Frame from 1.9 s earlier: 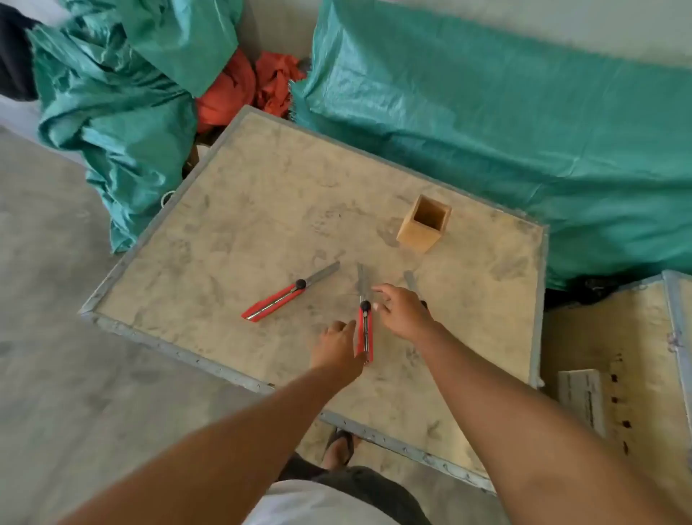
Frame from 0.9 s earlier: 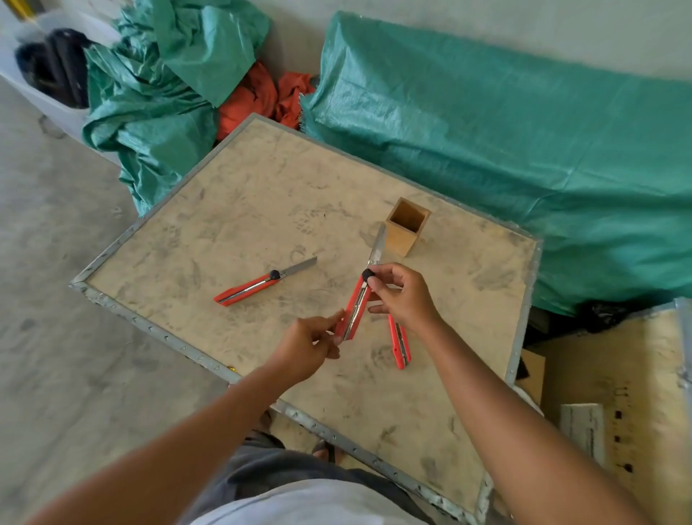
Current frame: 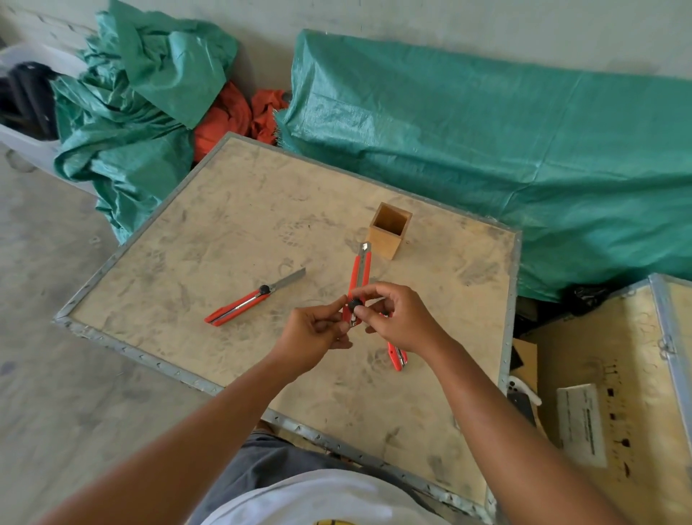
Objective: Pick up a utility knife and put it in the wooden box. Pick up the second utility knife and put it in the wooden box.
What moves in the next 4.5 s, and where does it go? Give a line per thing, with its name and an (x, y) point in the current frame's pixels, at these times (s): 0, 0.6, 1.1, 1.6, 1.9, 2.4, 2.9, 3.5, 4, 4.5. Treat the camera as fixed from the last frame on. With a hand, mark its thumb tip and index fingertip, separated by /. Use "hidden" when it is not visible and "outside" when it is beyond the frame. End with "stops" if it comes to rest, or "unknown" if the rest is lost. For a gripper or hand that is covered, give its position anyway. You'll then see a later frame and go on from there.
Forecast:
red utility knife: (359, 281) (378, 264) (414, 203) (407, 217) stops
red utility knife: (243, 303) (243, 303) hidden hidden hidden hidden (242, 301) (242, 292) (300, 250) (365, 222)
left hand: (345, 328)/(349, 302) (350, 308)/(358, 280) (375, 220)/(370, 197) (379, 230)/(380, 219) (378, 225)/(373, 211) (286, 257)/(290, 253) (221, 312)/(221, 293) (224, 312)/(233, 294) (265, 286)/(281, 259) (341, 265)/(349, 239)
right hand: (357, 308)/(352, 293) (374, 271)/(377, 271) (415, 207)/(414, 194) (411, 221)/(407, 209) (409, 224)/(406, 209) (331, 263)/(329, 254) (253, 297)/(265, 284) (261, 278)/(264, 270) (323, 232)/(325, 217) (367, 238)/(362, 226)

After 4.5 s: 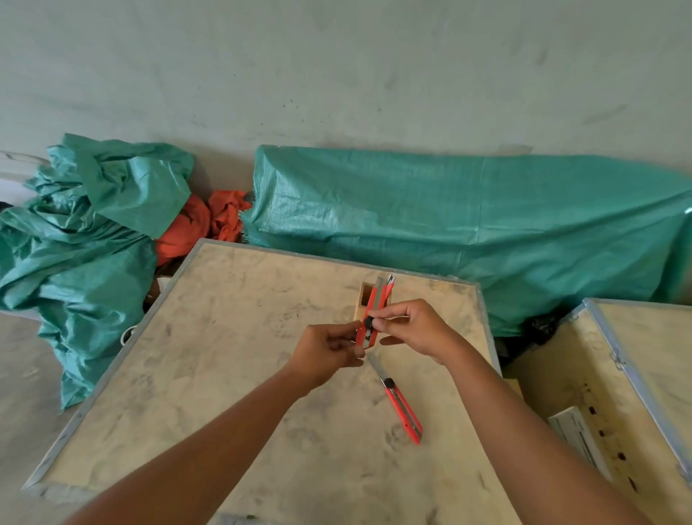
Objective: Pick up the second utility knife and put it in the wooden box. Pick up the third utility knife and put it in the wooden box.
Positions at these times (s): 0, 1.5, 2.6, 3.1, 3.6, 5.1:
red utility knife: (371, 312) (391, 280) (372, 288) stops
red utility knife: (401, 407) (401, 407) (401, 407) (401, 407) (405, 406) (386, 328)
left hand: (359, 355)/(359, 329) (378, 316)/(373, 294) (368, 309)/(354, 293) (412, 427)/(399, 404) (410, 433)/(408, 417) (380, 373)/(382, 342)
right hand: (376, 325)/(368, 315) (391, 290)/(390, 281) (397, 303)/(392, 294) (405, 371)/(396, 364) (401, 387)/(393, 378) (387, 354)/(386, 344)

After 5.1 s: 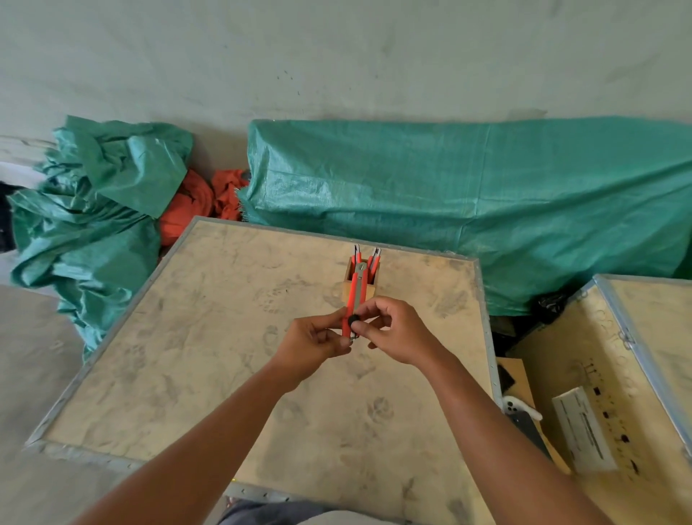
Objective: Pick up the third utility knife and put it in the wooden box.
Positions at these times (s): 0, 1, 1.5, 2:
red utility knife: (356, 300) (371, 264) (367, 257) (362, 263)
left hand: (347, 345)/(351, 314) (356, 302)/(359, 277) (360, 283)/(341, 261) (362, 281)/(354, 261)
right hand: (355, 325)/(355, 316) (376, 275)/(373, 261) stops

